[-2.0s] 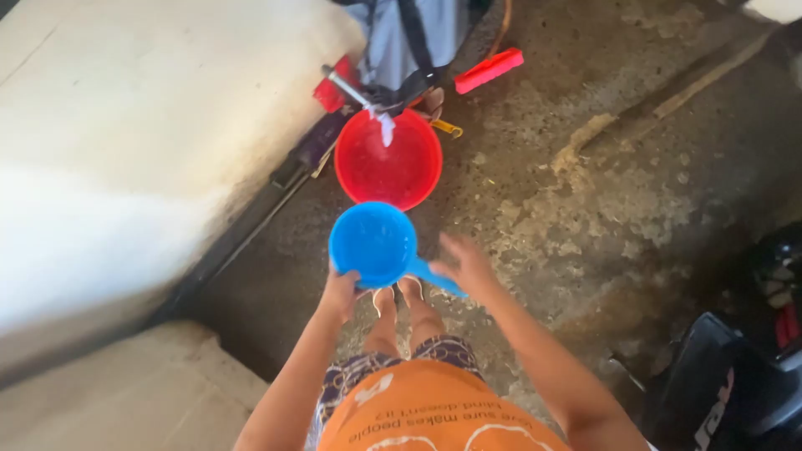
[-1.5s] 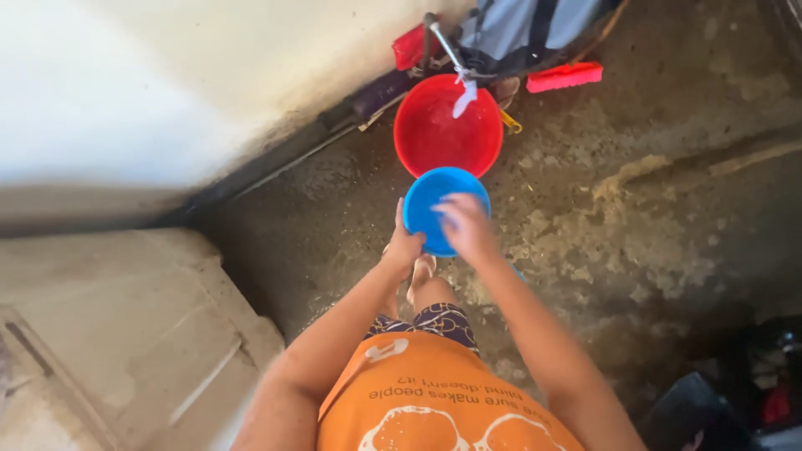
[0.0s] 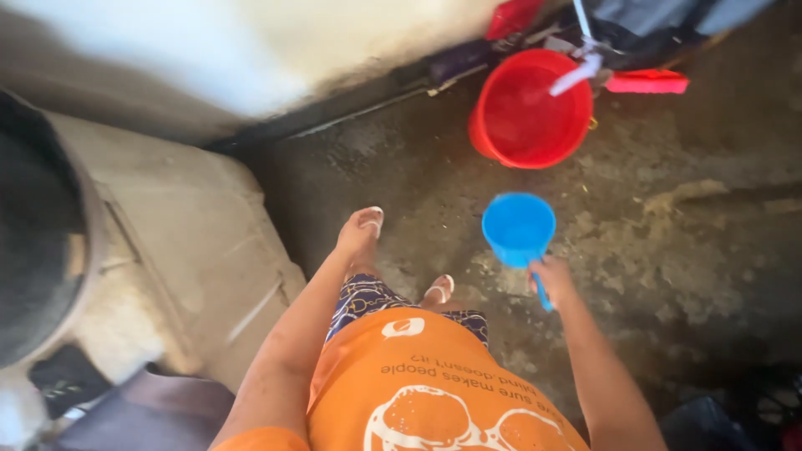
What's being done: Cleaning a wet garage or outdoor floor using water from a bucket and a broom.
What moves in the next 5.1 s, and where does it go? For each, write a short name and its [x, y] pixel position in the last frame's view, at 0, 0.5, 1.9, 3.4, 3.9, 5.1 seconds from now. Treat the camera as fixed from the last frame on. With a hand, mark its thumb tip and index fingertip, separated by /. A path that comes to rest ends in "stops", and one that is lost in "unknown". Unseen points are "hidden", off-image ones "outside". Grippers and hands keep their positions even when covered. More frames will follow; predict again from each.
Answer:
blue plastic water dipper: [519, 229] [441, 87] [361, 79] [605, 219] [595, 145] [526, 111]
left hand: [374, 226]/[372, 211] [308, 205]/[301, 190] [295, 188]/[287, 171] [426, 171]/[427, 154] [452, 168]/[450, 150] [462, 144]/[467, 128]
right hand: [531, 265]/[529, 273] [449, 124]/[449, 126] [376, 123]/[380, 122] [574, 229]/[576, 230] [584, 173]/[582, 172] [529, 164]/[526, 157]

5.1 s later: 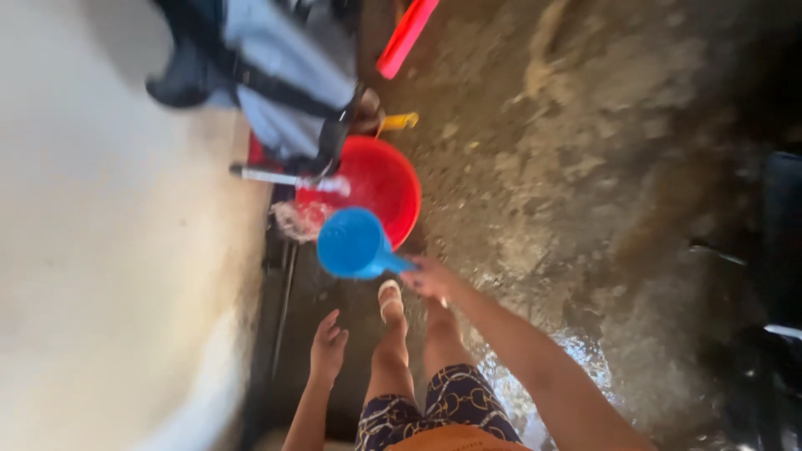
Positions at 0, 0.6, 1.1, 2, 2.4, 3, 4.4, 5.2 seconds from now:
blue plastic water dipper: [353, 243] [395, 205] [505, 153] [585, 21] [585, 8] outside outside outside
left hand: [345, 332]/[336, 311] [419, 275]/[421, 250] [634, 179]/[622, 138] outside outside outside outside outside
right hand: [404, 273]/[399, 262] [530, 314]/[517, 286] [636, 161]/[619, 144] outside outside outside outside outside

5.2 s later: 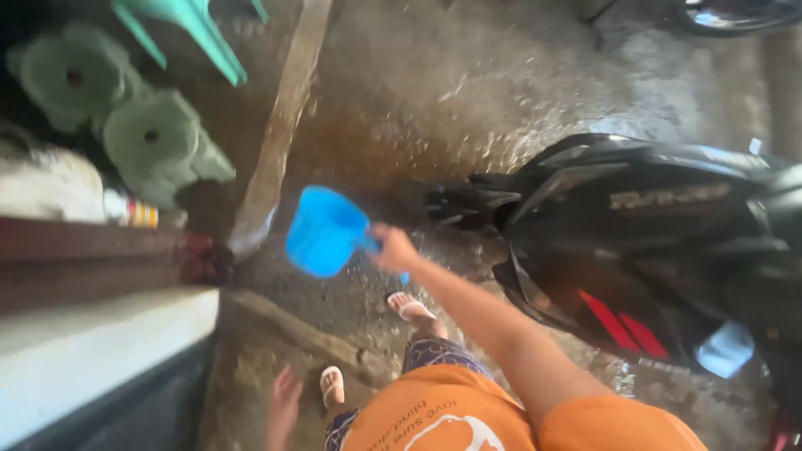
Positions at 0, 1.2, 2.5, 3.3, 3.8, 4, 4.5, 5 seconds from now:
blue plastic water dipper: [326, 232] [464, 442] outside outside stops
left hand: [300, 381]/[288, 364] outside outside outside outside outside outside outside
right hand: [370, 255]/[366, 232] outside outside outside outside outside outside outside

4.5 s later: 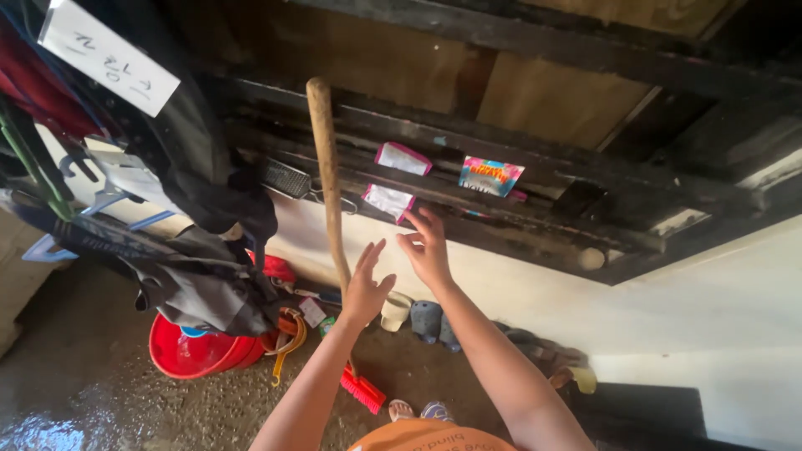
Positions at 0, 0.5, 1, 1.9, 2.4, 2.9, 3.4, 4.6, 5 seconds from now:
pink-edged white detergent sachet: [388, 202] [401, 211] [321, 412] outside outside hidden hidden hidden hidden
left hand: [394, 278]/[381, 241] [387, 287]/[372, 256] [334, 412]/[321, 390] outside outside outside unknown
right hand: [398, 238]/[405, 213] [417, 239]/[411, 224] [375, 396]/[362, 398] outside outside unknown

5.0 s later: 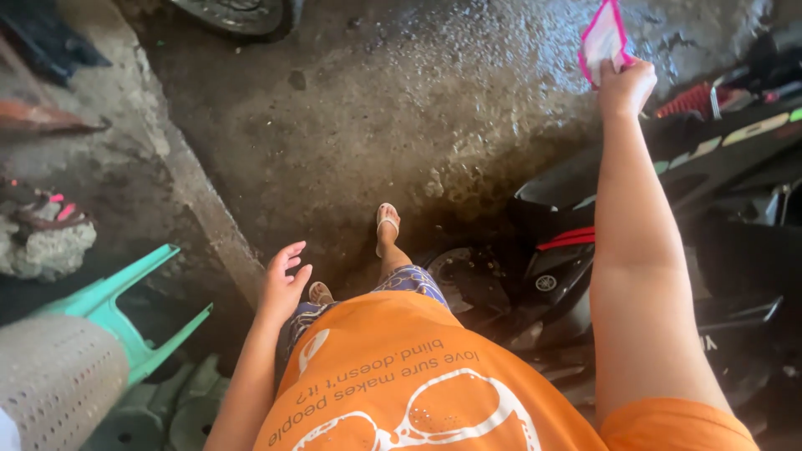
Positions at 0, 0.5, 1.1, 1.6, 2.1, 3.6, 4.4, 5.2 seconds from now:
pink-edged white detergent sachet: [605, 44] [616, 70] [452, 31] [240, 62] [185, 77] [128, 87] [454, 51] [595, 171]
left hand: [310, 269]/[302, 244] [333, 254]/[328, 228] [307, 267]/[297, 247] [207, 138]/[153, 91] [143, 75]/[136, 72] [119, 237]/[82, 221] [240, 159]/[225, 126] [463, 192]/[487, 162]
right hand: [601, 61]/[614, 70] [614, 84]/[618, 88] [464, 45]/[476, 29] [271, 60]/[257, 46] [216, 84]/[213, 63] [149, 97]/[150, 82] [458, 70]/[481, 73] [596, 184]/[611, 186]

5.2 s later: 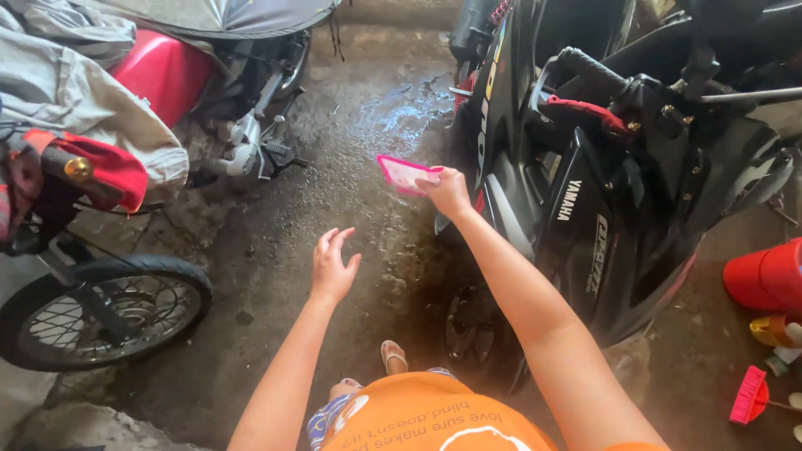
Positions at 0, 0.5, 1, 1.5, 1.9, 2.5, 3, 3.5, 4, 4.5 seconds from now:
pink-edged white detergent sachet: [409, 177] [386, 171] [309, 204] [210, 286] [255, 259] [278, 252] [275, 201] [176, 320] [147, 410] outside
left hand: [358, 258]/[350, 230] [355, 257]/[346, 229] [289, 300]/[274, 276] [209, 368]/[186, 350] [218, 357]/[198, 337] [266, 261]/[257, 251] [269, 220]/[258, 214] [186, 326]/[171, 337] [163, 418]/[146, 432] outside
right hand: [416, 181]/[426, 174] [403, 178]/[407, 173] [318, 210]/[331, 206] [230, 282]/[231, 272] [270, 260]/[274, 253] [285, 279]/[286, 249] [282, 213]/[285, 209] [185, 326]/[180, 315] [160, 419]/[147, 410] outside/[162, 450]

